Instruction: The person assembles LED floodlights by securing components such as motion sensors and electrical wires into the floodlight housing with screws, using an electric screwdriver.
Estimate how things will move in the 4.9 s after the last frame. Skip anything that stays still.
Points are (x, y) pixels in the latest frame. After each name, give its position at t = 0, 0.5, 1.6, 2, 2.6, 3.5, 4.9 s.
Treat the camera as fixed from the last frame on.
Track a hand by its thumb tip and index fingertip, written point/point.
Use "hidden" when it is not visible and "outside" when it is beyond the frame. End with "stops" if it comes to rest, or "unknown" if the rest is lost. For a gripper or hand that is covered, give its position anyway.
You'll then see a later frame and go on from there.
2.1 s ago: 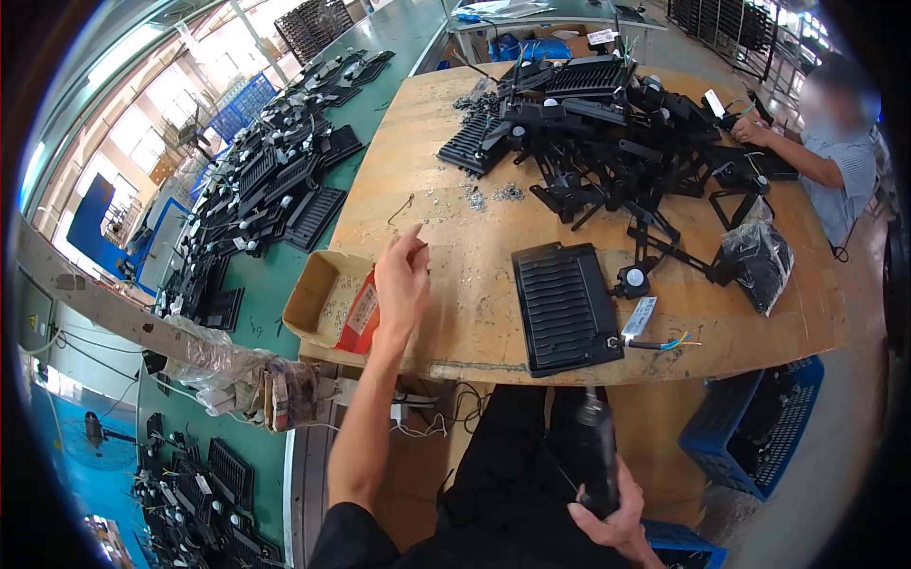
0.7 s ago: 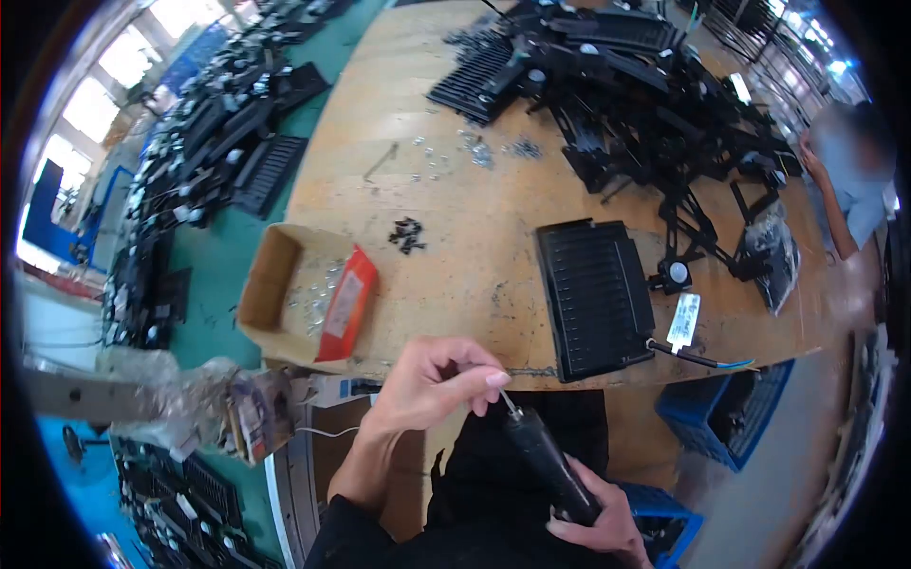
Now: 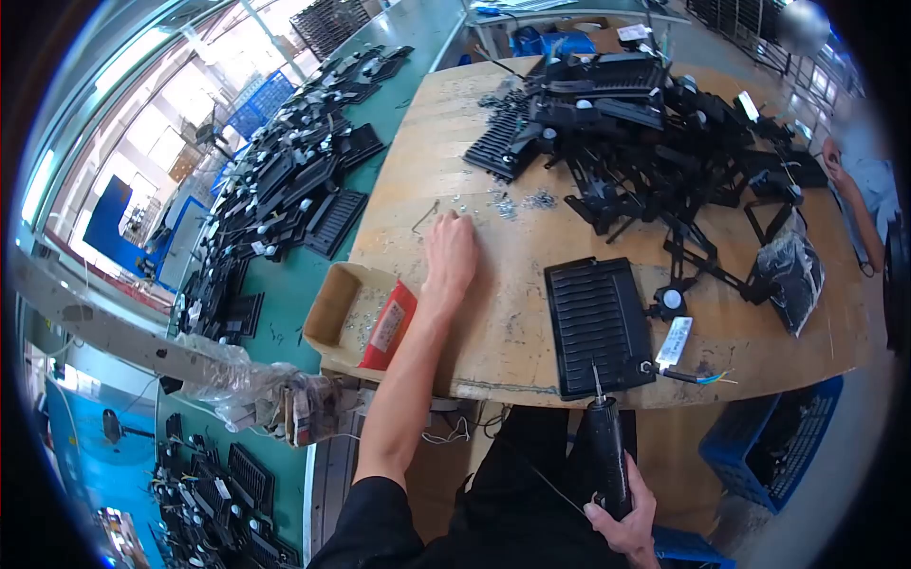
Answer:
black electric screwdriver: (608, 455) (619, 493) (596, 477) (601, 478) (606, 478) (624, 479) (667, 502)
black floodlight with motion sensor: (598, 327) (598, 327) (598, 327) (598, 327) (598, 327) (604, 341) (570, 397)
black U-shaped metal bracket: (551, 331) (551, 331) (539, 307) (543, 310) (525, 335) hidden hidden
left hand: (464, 229)/(468, 225) (498, 228)/(498, 224) (564, 377)/(571, 372) (576, 387)/(585, 378) (568, 251)/(571, 238) (633, 298)/(638, 276) (580, 382)/(579, 342)
right hand: (588, 508)/(620, 449) (594, 539)/(627, 491) (575, 530)/(607, 474) (579, 529)/(614, 473) (586, 526)/(622, 471) (618, 527)/(619, 482) (649, 545)/(656, 509)

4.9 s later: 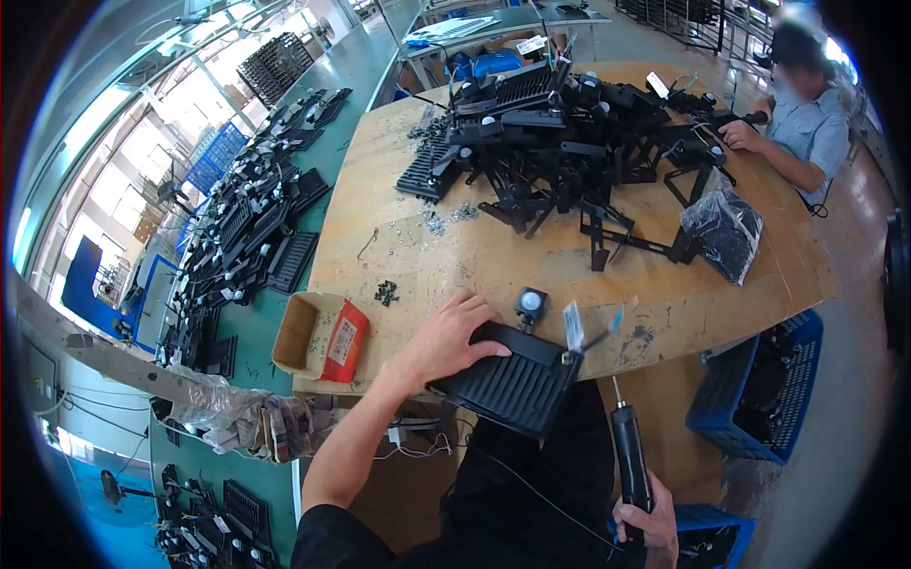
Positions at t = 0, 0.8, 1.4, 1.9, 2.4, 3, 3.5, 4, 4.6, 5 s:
black electric screwdriver: (631, 464) (602, 408) (597, 395) (592, 426) (517, 445) (520, 453) (544, 430) (576, 433) (569, 416) (575, 414)
black floodlight with motion sensor: (510, 378) (518, 300) stops
left hand: (509, 360)/(503, 325) (420, 280)/(417, 277) (428, 220)/(431, 213) (396, 197)/(397, 191) (447, 356)/(462, 357) (438, 361)/(455, 371) (390, 293)/(398, 289) (382, 252)/(384, 252) (388, 255)/(387, 256) (381, 258)/(383, 260)
right hand: (621, 508)/(624, 474) (583, 451)/(596, 418) (578, 434)/(601, 396) (576, 461)/(593, 422) (516, 500)/(535, 436) (521, 507)/(539, 443) (538, 485)/(554, 428) (566, 476)/(582, 428) (562, 460)/(577, 415) (565, 457)/(581, 412)

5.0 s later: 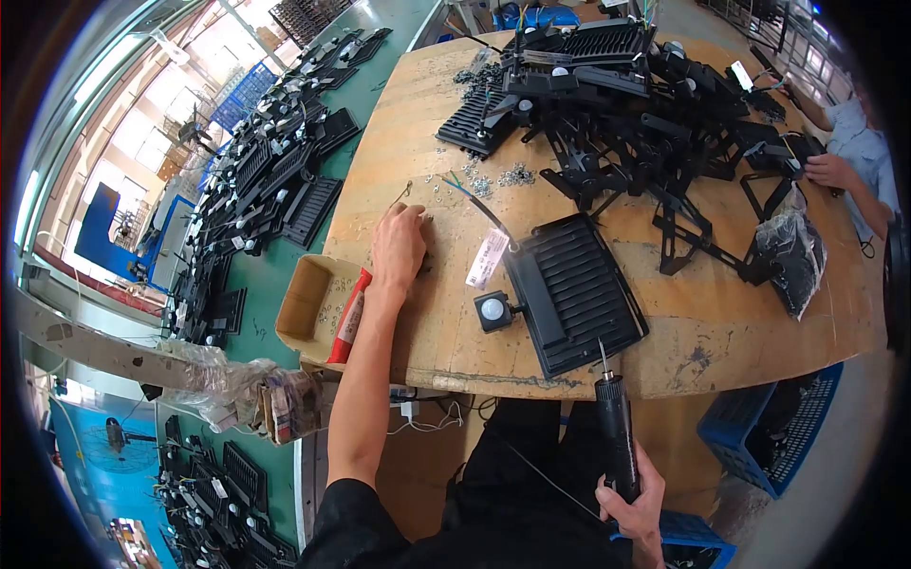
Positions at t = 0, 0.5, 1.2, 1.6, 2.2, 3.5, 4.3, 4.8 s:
left hand: (414, 219)/(416, 221) (401, 204)/(402, 198) (405, 320)/(415, 302) (416, 230)/(422, 217) (431, 203)/(433, 203) (583, 360)/(593, 350) (618, 259)/(603, 233) (615, 260)/(603, 236)
right hand: (599, 488)/(621, 434) (605, 500)/(633, 434) (595, 493)/(618, 437) (602, 474)/(623, 421) (608, 483)/(632, 430) (600, 507)/(616, 454) (597, 505)/(620, 450) (597, 502)/(604, 456)

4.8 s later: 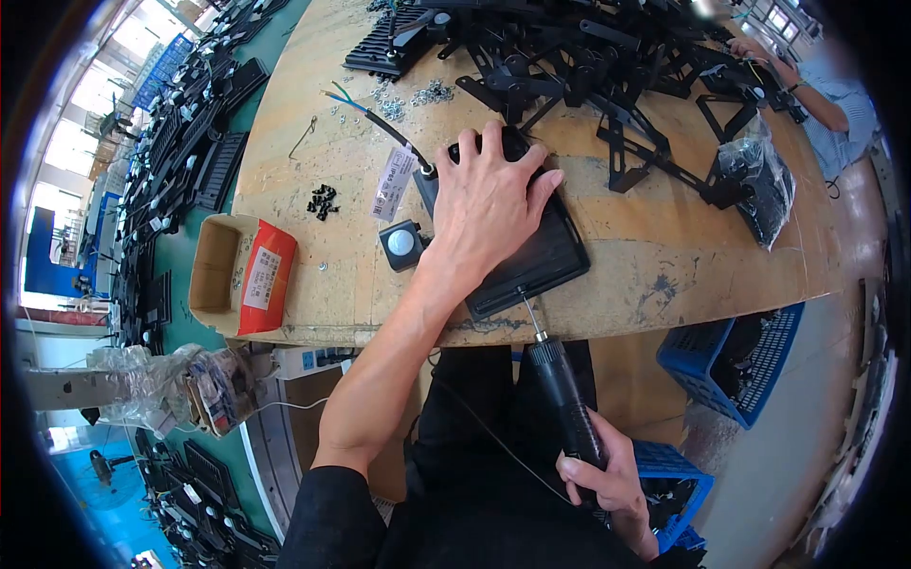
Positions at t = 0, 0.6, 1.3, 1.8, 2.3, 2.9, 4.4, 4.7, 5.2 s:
black electric screwdriver: (567, 403) (603, 448) (611, 427) (590, 414) (572, 366) (470, 325) (655, 361) (716, 369) (736, 312)
black floodlight with motion sensor: (507, 233) (512, 233) (347, 543) (142, 531) (151, 527) hidden hidden hidden hidden
black floodlight with motion sensor: hidden hidden hidden hidden (145, 387) (152, 364) outside (624, 401) (559, 342)
left hand: (553, 175)/(537, 149) (576, 216)/(560, 167) outside (149, 537)/(137, 531) (160, 528)/(154, 527) (151, 388)/(144, 400) outside (544, 469)/(604, 460) (481, 296)/(513, 302)
right hand: (562, 465)/(563, 407) (614, 505)/(590, 458) (613, 438)/(604, 447) (600, 426)/(589, 441) (577, 393)/(573, 368) (450, 366)/(479, 333) (628, 420)/(630, 369) (693, 409)/(694, 370) (697, 347)/(711, 308)

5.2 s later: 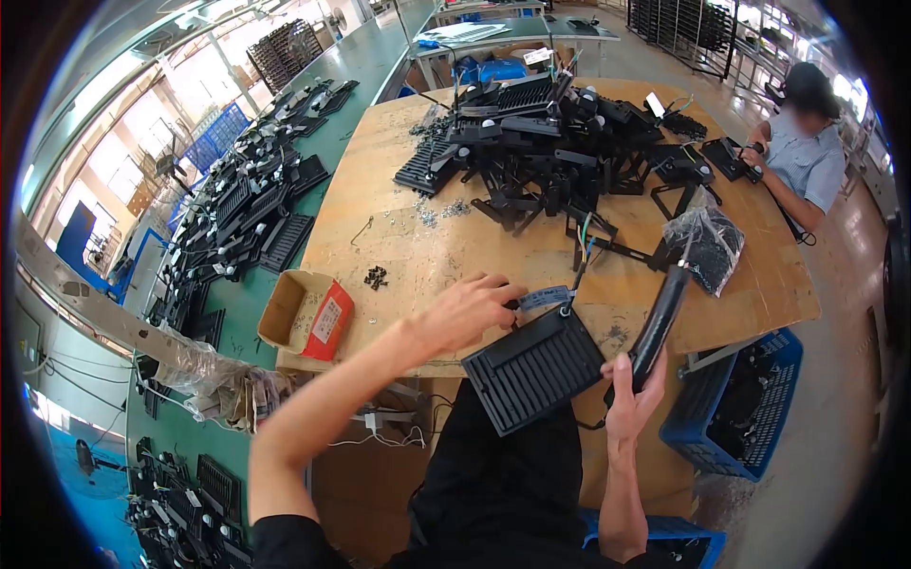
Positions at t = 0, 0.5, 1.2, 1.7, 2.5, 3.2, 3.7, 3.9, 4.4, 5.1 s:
black electric screwdriver: (655, 327) (619, 334) (642, 294) (629, 275) (628, 274) (593, 293) (595, 377) (592, 383) (588, 381) (547, 433)
black floodlight with motion sensor: (534, 370) (507, 327) (482, 304) (505, 308) (505, 308) (495, 313) stops
black U-shaped metal bracket: hidden hidden hidden (512, 208) (450, 169) (450, 315) stops
left hand: (479, 331)/(500, 337) (466, 365)/(499, 328) (485, 362)/(513, 319) (547, 203)/(540, 193) (454, 188)/(451, 169) (466, 350)/(449, 326) (397, 234)/(397, 229) (380, 230)/(381, 228) (385, 290)/(392, 272) (376, 291)/(380, 283)
right hand: (625, 353)/(638, 330) (586, 370)/(606, 343) (616, 328)/(629, 308) (604, 306)/(619, 286) (602, 307)/(619, 287) (562, 331)/(569, 320) (578, 406)/(588, 389) (567, 417)/(581, 400) (568, 414)/(579, 400) (526, 477)/(548, 426)

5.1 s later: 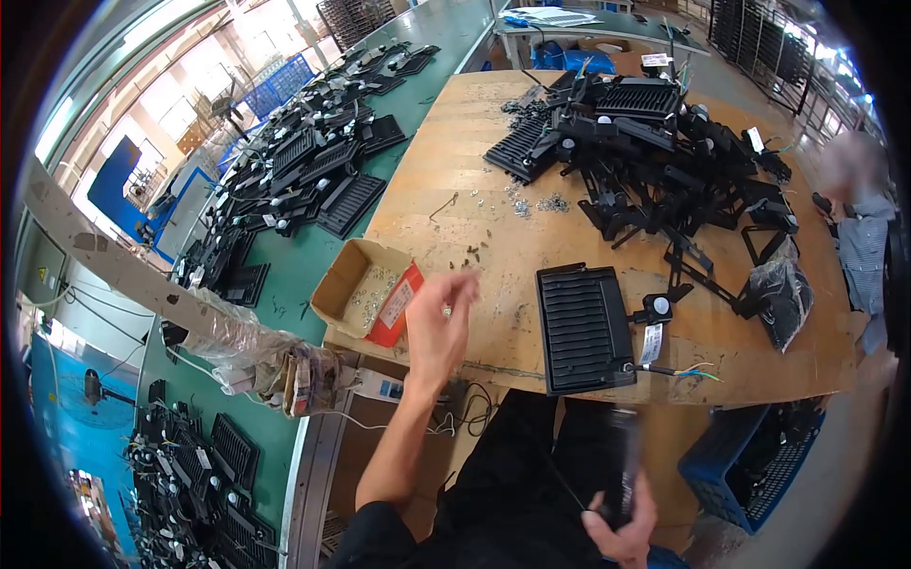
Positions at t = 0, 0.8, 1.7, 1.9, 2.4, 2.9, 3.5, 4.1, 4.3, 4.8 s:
black electric screwdriver: (621, 469) (566, 485) (555, 497) (560, 483) (598, 458) (610, 467) (608, 475) (600, 470) stops
black U-shaped metal bracket: (541, 330) (541, 330) (541, 330) (541, 330) (541, 330) (541, 330) (545, 345) (532, 302) (533, 303) (530, 340)
left hand: (471, 288)/(476, 279) (499, 404)/(504, 402) (492, 433)/(496, 432) (514, 408)/(519, 411) (480, 228)/(482, 220) (488, 214)/(490, 211) (581, 265)/(580, 261) (587, 371)/(593, 368) (583, 375)/(591, 371) (546, 265)/(550, 251)
right hand: (591, 512)/(623, 462) (562, 534)/(584, 465) (559, 544)/(561, 486) (557, 533)/(573, 472) (585, 506)/(612, 449) (593, 516)/(623, 461) (591, 519)/(610, 479) (584, 518)/(613, 466) (582, 520)/(611, 466) (584, 510)/(616, 458)

